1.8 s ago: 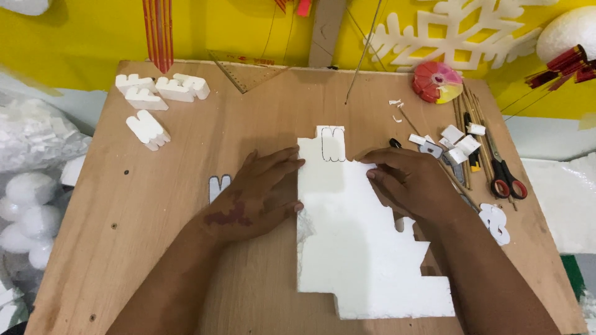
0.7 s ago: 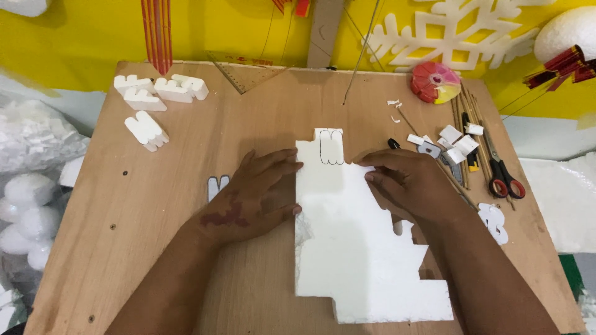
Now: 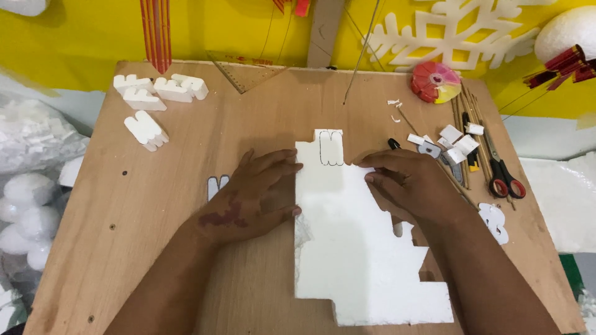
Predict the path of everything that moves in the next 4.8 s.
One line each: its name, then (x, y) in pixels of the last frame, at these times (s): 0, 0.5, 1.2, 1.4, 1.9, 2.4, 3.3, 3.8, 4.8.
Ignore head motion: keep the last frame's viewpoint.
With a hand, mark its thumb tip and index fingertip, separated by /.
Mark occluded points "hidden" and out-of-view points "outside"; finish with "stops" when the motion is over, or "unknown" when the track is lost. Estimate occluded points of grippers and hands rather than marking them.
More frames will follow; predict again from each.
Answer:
right hand: (374, 178)/(361, 163) (372, 178)/(358, 165) (372, 178)/(359, 165) (371, 176)/(358, 164) (369, 176)/(357, 165) (369, 175)/(356, 164) (367, 173)/(353, 163) (365, 173)/(351, 162) (363, 170)/(350, 158)

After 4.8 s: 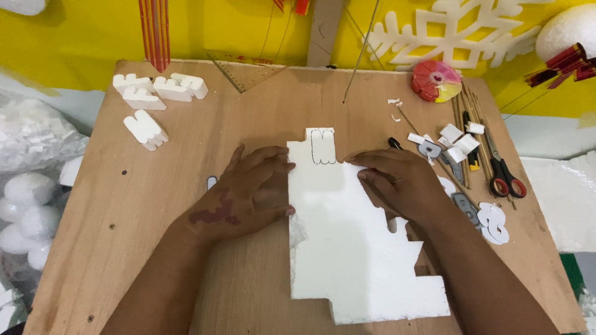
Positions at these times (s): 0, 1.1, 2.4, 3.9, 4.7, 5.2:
large white foam sheet with a traced letter M: (348, 240) (347, 237) (347, 232) (345, 227) (333, 282) (333, 301)
left hand: (292, 205)/(295, 164) (296, 203)/(292, 160) (290, 204)/(293, 161) (289, 197)/(287, 162) (302, 209)/(295, 165) (313, 227)/(310, 175)
right hand: (362, 169)/(350, 157) (360, 167)/(350, 156) (362, 171)/(350, 158) (359, 166)/(347, 153) (345, 175)/(334, 146) (345, 172)/(334, 164)

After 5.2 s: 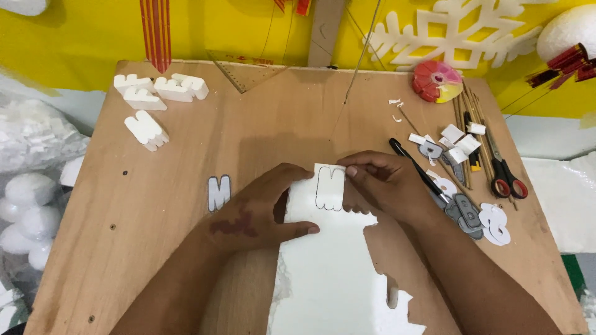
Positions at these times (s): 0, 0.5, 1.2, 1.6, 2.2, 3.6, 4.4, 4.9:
large white foam sheet with a traced letter M: (334, 301) (334, 303) (331, 295) (331, 295) (330, 271) (338, 230) stops
small white foam offcut: (339, 168) (341, 167) (429, 124) stops
left hand: (314, 228)/(311, 176) (313, 230)/(313, 177) (310, 226)/(305, 172) (291, 209)/(293, 171) (283, 202)/(283, 157) (277, 197)/(284, 158) (283, 195)/(284, 159) (285, 193)/(283, 157)
right hand: (346, 173)/(335, 164) (347, 169)/(343, 159) (466, 118)/(477, 119) (462, 119)/(465, 115) (361, 201)/(348, 193) (360, 170)/(348, 159) stops

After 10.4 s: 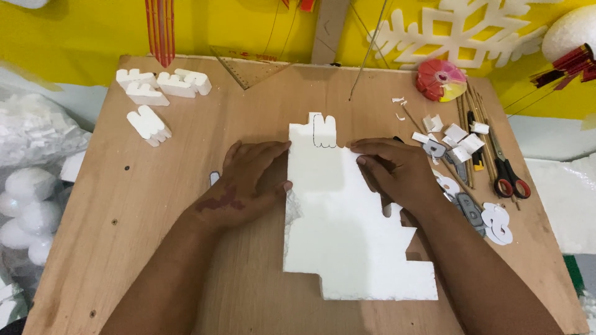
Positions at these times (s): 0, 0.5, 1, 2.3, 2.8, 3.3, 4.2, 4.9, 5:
large white foam sheet with a traced letter M: (343, 220) (343, 218) (343, 217) (341, 211) (331, 225) (298, 254) stops
left hand: (286, 187)/(290, 145) (286, 187)/(290, 145) (288, 186)/(289, 144) (278, 178)/(290, 148) (282, 179)/(278, 145) (293, 194)/(284, 141) (294, 210)/(283, 148) stops
right hand: (363, 157)/(354, 146) (363, 157)/(354, 144) (364, 157)/(353, 147) (361, 155)/(352, 145) (354, 162)/(344, 154) (341, 173)/(336, 166) (342, 138)/(339, 136) (338, 135)/(339, 132) (339, 134)/(341, 131)

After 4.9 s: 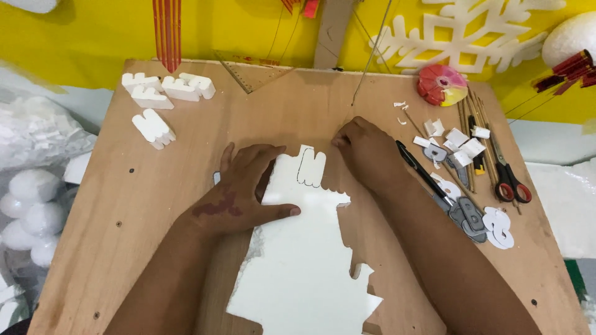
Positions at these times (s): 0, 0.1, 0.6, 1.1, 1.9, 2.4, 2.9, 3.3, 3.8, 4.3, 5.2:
left hand: (299, 214)/(287, 152) (298, 214)/(286, 152) (298, 215)/(286, 152) (297, 213)/(285, 152) (294, 203)/(284, 149) (321, 133)/(333, 136) (334, 135)/(331, 137) (333, 141)/(328, 141) (322, 130)/(319, 130) (292, 139)/(287, 138) (278, 193)/(278, 164)
right hand: (341, 140)/(342, 137) (341, 139)/(344, 136) (341, 144)/(344, 138) (342, 139)/(340, 140) (349, 136)/(350, 136) (361, 129)/(373, 118) (360, 127)/(370, 113) (360, 128)/(369, 114) (355, 134)/(353, 128) (355, 136)/(352, 134) (343, 209)/(331, 194)

